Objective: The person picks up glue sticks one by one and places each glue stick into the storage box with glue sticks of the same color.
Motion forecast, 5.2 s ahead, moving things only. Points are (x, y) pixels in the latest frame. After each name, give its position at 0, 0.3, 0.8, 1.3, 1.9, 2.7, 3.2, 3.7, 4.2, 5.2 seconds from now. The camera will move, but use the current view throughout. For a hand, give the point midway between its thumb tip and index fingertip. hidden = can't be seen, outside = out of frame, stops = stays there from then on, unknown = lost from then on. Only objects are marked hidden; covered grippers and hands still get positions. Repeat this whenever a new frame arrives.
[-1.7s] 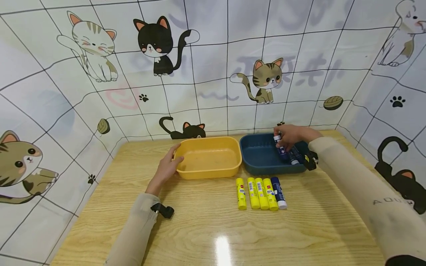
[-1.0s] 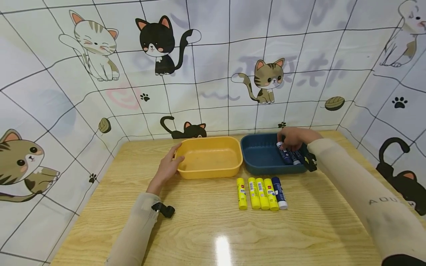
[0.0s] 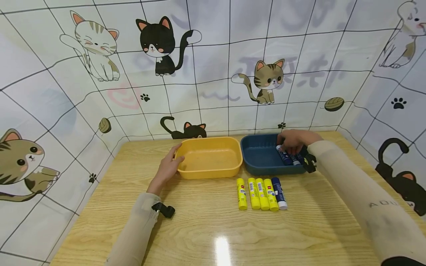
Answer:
dark blue glue stick: (279, 194) (279, 194) (279, 194) (279, 194) (279, 194) (279, 194) (279, 192) (280, 194) (282, 189) (283, 184)
right hand: (281, 147) (280, 144) (281, 143) (280, 155) (280, 177) (280, 186) (279, 188) (279, 190) (281, 187) (281, 181)

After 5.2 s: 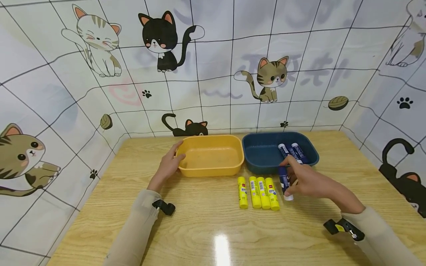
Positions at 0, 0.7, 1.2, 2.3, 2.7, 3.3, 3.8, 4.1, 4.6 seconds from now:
dark blue glue stick: (286, 183) (284, 176) (282, 164) (277, 139) (278, 137) (279, 146) (279, 150) stops
right hand: (284, 180) (282, 173) (282, 159) (276, 130) (276, 130) (277, 140) (278, 142) (278, 143) (278, 146)

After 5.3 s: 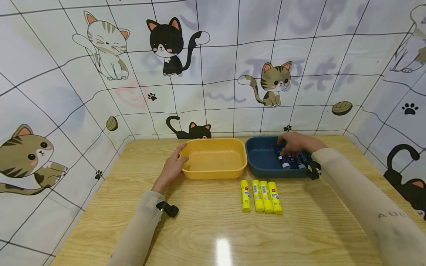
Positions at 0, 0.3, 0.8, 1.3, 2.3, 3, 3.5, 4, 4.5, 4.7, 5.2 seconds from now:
yellow glue stick: (275, 198) (275, 198) (275, 198) (275, 198) (275, 198) (275, 197) (275, 196) (277, 195) (279, 192) (279, 192) (279, 188)
right hand: (282, 149) (282, 147) (278, 149) (279, 161) (275, 190) (275, 194) (275, 193) (276, 192) (277, 189) (278, 189) (277, 183)

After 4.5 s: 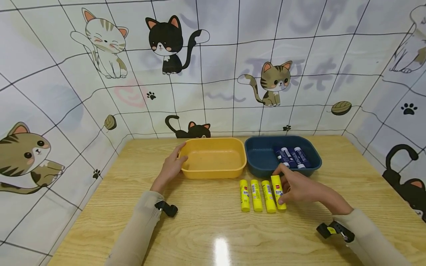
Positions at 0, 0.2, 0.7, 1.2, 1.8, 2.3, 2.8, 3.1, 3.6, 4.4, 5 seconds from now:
yellow glue stick: (278, 192) (278, 192) (279, 187) (278, 180) (262, 163) (243, 145) (235, 142) (234, 146) (231, 152) (233, 158) (234, 161)
right hand: (277, 189) (277, 188) (277, 183) (276, 176) (261, 156) (245, 139) (236, 136) (234, 141) (231, 147) (231, 153) (233, 156)

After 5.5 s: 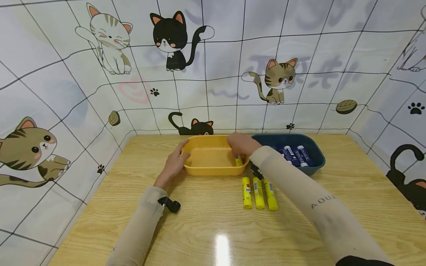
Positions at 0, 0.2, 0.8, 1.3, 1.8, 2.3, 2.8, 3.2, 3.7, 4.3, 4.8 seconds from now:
right hand: (236, 154) (236, 154) (237, 143) (258, 155) (270, 182) (270, 186) (271, 188) (272, 189) (273, 191) (274, 189) (275, 187)

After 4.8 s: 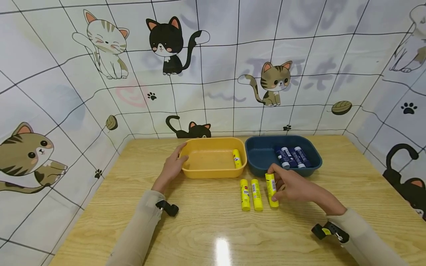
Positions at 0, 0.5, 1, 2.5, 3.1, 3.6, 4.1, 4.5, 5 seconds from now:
yellow glue stick: (272, 190) (271, 184) (262, 166) (229, 146) (229, 155) (230, 158) stops
right hand: (273, 188) (271, 182) (263, 163) (229, 141) (228, 149) (230, 152) (230, 155) (230, 155) (228, 148)

